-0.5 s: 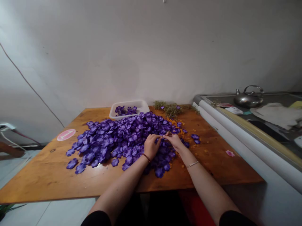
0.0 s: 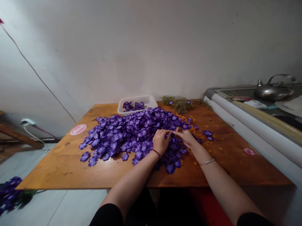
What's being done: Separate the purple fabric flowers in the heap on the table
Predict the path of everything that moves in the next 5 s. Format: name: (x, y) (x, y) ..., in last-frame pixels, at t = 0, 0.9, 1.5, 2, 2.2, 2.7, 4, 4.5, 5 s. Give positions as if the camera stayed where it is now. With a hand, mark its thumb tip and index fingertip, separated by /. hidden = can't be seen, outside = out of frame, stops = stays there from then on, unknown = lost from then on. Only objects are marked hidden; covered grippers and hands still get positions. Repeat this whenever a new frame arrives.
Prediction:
left hand: (170, 132)/(172, 132) (169, 131)/(165, 132) (168, 132)/(165, 132) (167, 133)/(165, 132) (167, 132)/(165, 132) (169, 131)/(165, 132) (170, 130)/(162, 130) (174, 132)/(166, 128) (170, 131)/(165, 129)

